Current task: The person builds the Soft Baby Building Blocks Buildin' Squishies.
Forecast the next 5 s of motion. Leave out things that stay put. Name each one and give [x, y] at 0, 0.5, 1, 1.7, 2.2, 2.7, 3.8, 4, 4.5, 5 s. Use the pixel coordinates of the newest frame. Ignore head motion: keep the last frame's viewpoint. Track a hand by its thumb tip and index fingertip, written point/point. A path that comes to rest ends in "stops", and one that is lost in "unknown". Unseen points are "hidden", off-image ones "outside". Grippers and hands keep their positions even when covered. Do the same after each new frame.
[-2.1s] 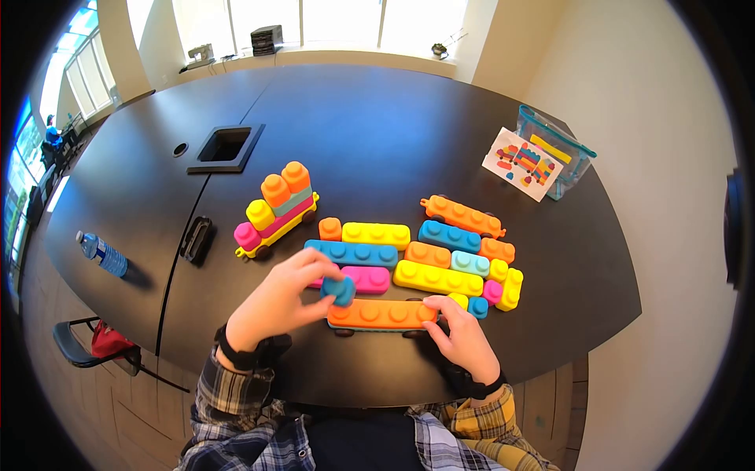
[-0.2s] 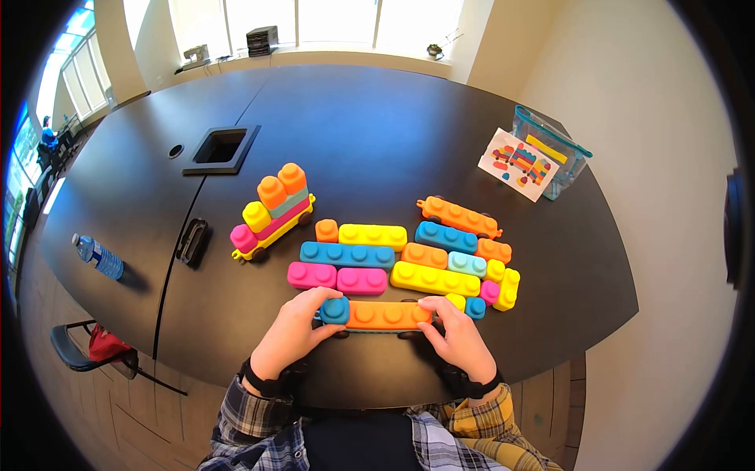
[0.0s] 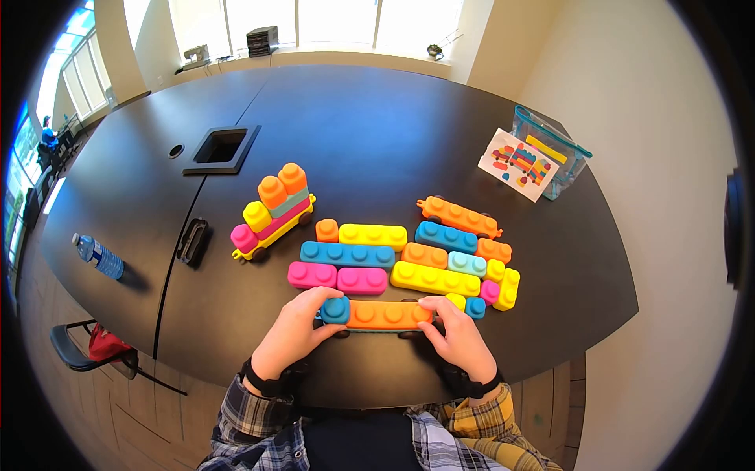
yellow three-stud block: [373, 235] [373, 235] [372, 236] [395, 281] [390, 309] stops
pink two-stud block: [313, 276] [313, 276] [313, 276] [313, 276] [313, 276] [313, 276] [313, 276] [313, 276] [315, 267] [344, 300]
left hand: [343, 324]/[338, 293] [341, 323]/[335, 292] [339, 322]/[332, 292] [341, 322]/[334, 292] [341, 324]/[335, 292] [339, 323]/[334, 291] [340, 323]/[334, 287] [309, 289]/[299, 253] [309, 284]/[301, 258] [333, 315]/[335, 277]
right hand: [420, 322]/[423, 301] [424, 305]/[429, 286] [401, 238]/[407, 225] [430, 284]/[434, 263] [412, 317]/[414, 289] [405, 319]/[405, 292] [412, 320]/[418, 292] stops

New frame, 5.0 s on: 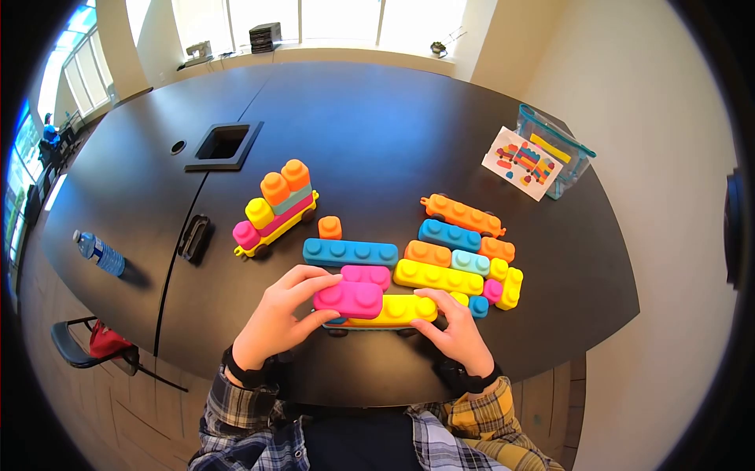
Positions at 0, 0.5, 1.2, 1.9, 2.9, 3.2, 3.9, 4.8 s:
pink two-stud block: [348, 299] [346, 303] [343, 303] [339, 302] [342, 302] [342, 303] [344, 319] [344, 319]
pink two-stud block: [366, 276] [366, 276] [366, 276] [389, 269] [406, 306] [407, 307] [413, 304] [405, 323]
teal four-stud block: [350, 252] [350, 252] [350, 252] [350, 252] [350, 252] [350, 252] [350, 252] [370, 255]
left hand: [336, 314]/[338, 275] [335, 317]/[339, 283] [339, 309]/[330, 278] [336, 310]/[327, 278] [339, 307]/[328, 278] [340, 307]/[328, 277] [325, 302]/[332, 278] [316, 278]/[317, 240]
right hand: [412, 321]/[417, 290] [410, 320]/[416, 290] [410, 279]/[410, 260] [409, 265]/[409, 249] [402, 310]/[407, 285] [403, 312]/[408, 286] [418, 311]/[428, 281] [445, 296]/[467, 242]

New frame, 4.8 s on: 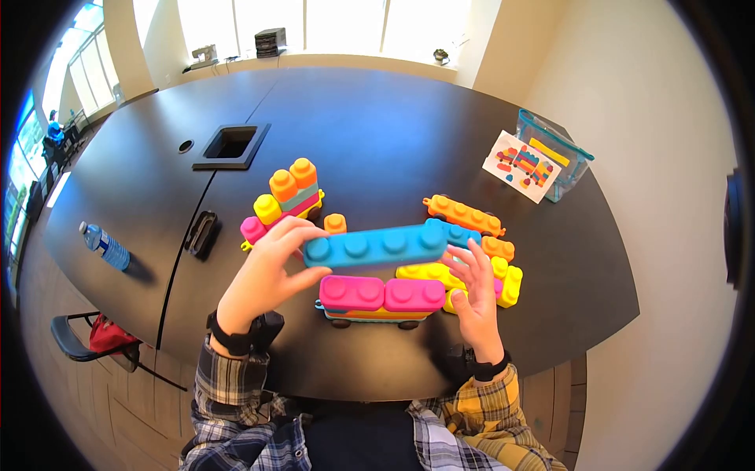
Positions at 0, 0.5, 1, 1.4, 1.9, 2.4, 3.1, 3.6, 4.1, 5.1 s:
teal one-stud block: [336, 313] hidden hidden hidden hidden hidden hidden hidden hidden [348, 192]
light blue wheeled wagon base: [374, 320] [374, 320] [374, 320] [374, 320] [374, 320] [374, 320] [374, 320] [374, 320] [372, 321] [378, 211]
orange four-stud block: [376, 317] [376, 317] [376, 317] [376, 317] [376, 317] [376, 317] [376, 317] [376, 317] [374, 317] [380, 205]
yellow three-stud block: [388, 313] [388, 313] [388, 313] [388, 313] [388, 313] [388, 313] [388, 313] [388, 313] [383, 312] [391, 198]
pink two-stud block: [352, 293] [352, 293] [352, 293] [352, 293] [352, 293] [352, 293] [352, 293] [352, 293] [347, 304] [361, 183]
pink two-stud block: [415, 296] [415, 296] [415, 296] [415, 296] [415, 296] [415, 296] [415, 296] [415, 296] [407, 309] [409, 189]
teal four-stud block: [375, 247] [386, 285] [383, 286] [384, 286] [384, 287] [385, 287] [386, 288] [384, 288] [384, 284] [389, 169]
orange one-stud block: [335, 224] [335, 224] [335, 224] [335, 224] [335, 224] [336, 227] [331, 275] [331, 277] [330, 268] [352, 150]
left hand: [323, 269]/[325, 232] [337, 303]/[339, 261] [337, 299]/[337, 263] [338, 299]/[337, 260] [337, 302]/[339, 263] [335, 237]/[335, 209] [322, 292]/[338, 249] [329, 301]/[343, 251] [332, 306]/[333, 268] [329, 183]/[325, 157]
right hand: [447, 287]/[468, 237] [432, 293]/[441, 261] [428, 294]/[436, 266] stops

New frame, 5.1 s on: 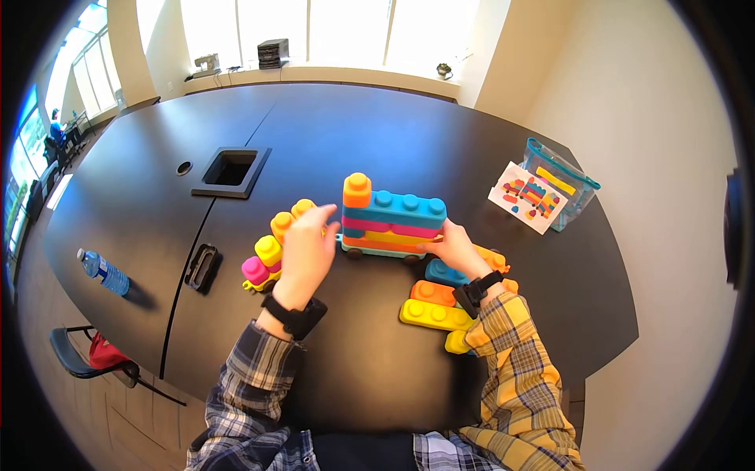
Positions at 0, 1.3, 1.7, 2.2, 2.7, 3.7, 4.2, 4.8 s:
orange wheeled wagon base: [490, 258] [471, 253] [475, 244] [411, 356] [384, 374] [392, 374] [388, 374] [391, 388]
teal three-stud block: [446, 273] [446, 273] [446, 273] [446, 273] [446, 273] [446, 273] [456, 271] [420, 326]
left hand: [333, 225]/[329, 198] [365, 314]/[368, 292] [366, 330]/[367, 310] [349, 345]/[345, 310] [355, 373]/[360, 340] [356, 374]/[360, 342] [353, 373]/[354, 341] [353, 357]/[350, 316]
right hand: [417, 243]/[423, 214] [477, 255]/[477, 236] [488, 256]/[488, 235] [435, 361]/[432, 329] [401, 370]/[396, 343] [438, 359]/[440, 340] [479, 278]/[481, 269] [453, 339]/[461, 320]

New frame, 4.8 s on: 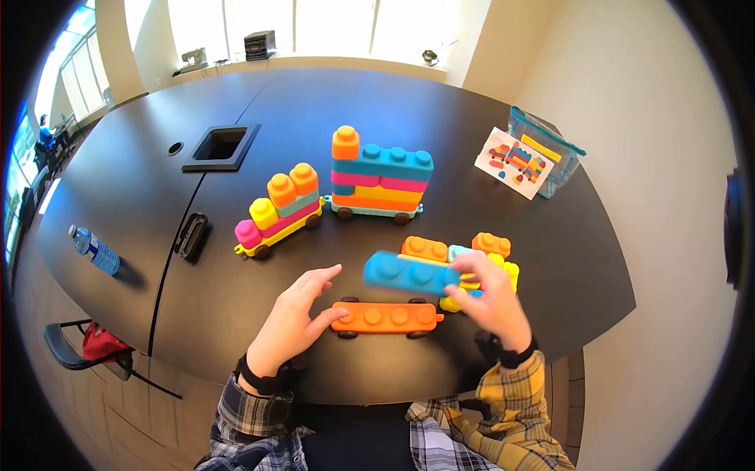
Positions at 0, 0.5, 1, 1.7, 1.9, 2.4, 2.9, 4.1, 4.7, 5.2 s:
orange wheeled wagon base: [383, 317] [380, 328] [380, 328] [381, 328] [382, 328] [382, 328] [381, 329] [380, 330] [379, 330] [367, 331]
teal three-stud block: [412, 276] [375, 313] [372, 314] [371, 314] [371, 314] [370, 314] [370, 314] [367, 313] [367, 313] [376, 324]
yellow one-stud block: [449, 303] [449, 303] [449, 303] [449, 303] [449, 303] [453, 297] [425, 313] [422, 313] [422, 312] hidden
orange two-stud block: [425, 248] [425, 248] [425, 248] [425, 248] [425, 248] [425, 248] [425, 248] [425, 248] [424, 242] [356, 306]
left hand: [344, 310]/[339, 264] [348, 320]/[348, 294] [348, 319]/[348, 292] [347, 322]/[346, 296] [347, 321]/[345, 295] [347, 321]/[345, 296] [347, 321]/[345, 295] [345, 322]/[342, 296] [343, 326]/[335, 290] [340, 324]/[333, 282]
right hand: [448, 287]/[454, 266] [403, 321]/[408, 301] [400, 321]/[404, 301] [437, 296]/[441, 275] [482, 270]/[487, 259] [457, 302]/[462, 287] [428, 318]/[428, 300] [444, 281]/[452, 263] [438, 245]/[442, 234] [372, 312]/[375, 289]

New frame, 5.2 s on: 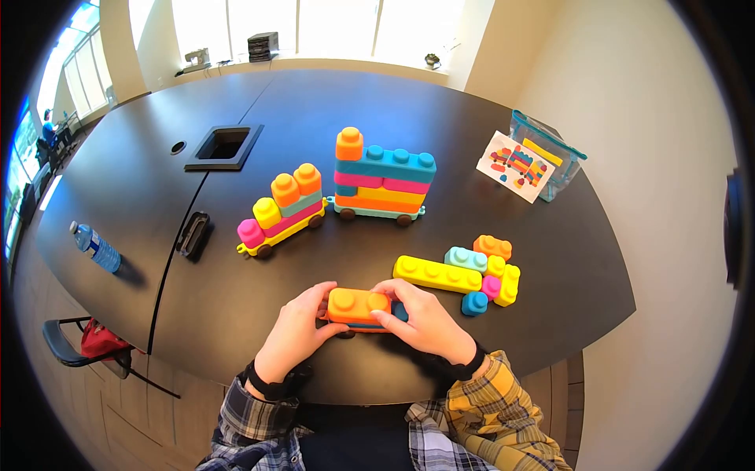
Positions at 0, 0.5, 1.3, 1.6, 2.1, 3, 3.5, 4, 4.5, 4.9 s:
teal three-stud block: [377, 325] [376, 326] [391, 316] [391, 317] [389, 318] [376, 325] stops
orange two-stud block: [492, 247] [492, 247] [491, 247] [492, 245] [428, 298] [418, 311] stops
yellow two-stud block: [508, 285] [508, 285] [508, 285] [508, 285] [508, 285] [508, 285] [508, 285] [510, 286] [510, 286] [440, 263]
right hand: [375, 312]/[377, 289] [370, 318]/[372, 294] [501, 249]/[507, 241] [504, 245]/[510, 239] [443, 301]/[446, 284] [416, 316]/[413, 290] [414, 317]/[412, 289] [507, 275]/[520, 262] [507, 280]/[522, 268] [455, 268]/[461, 246]

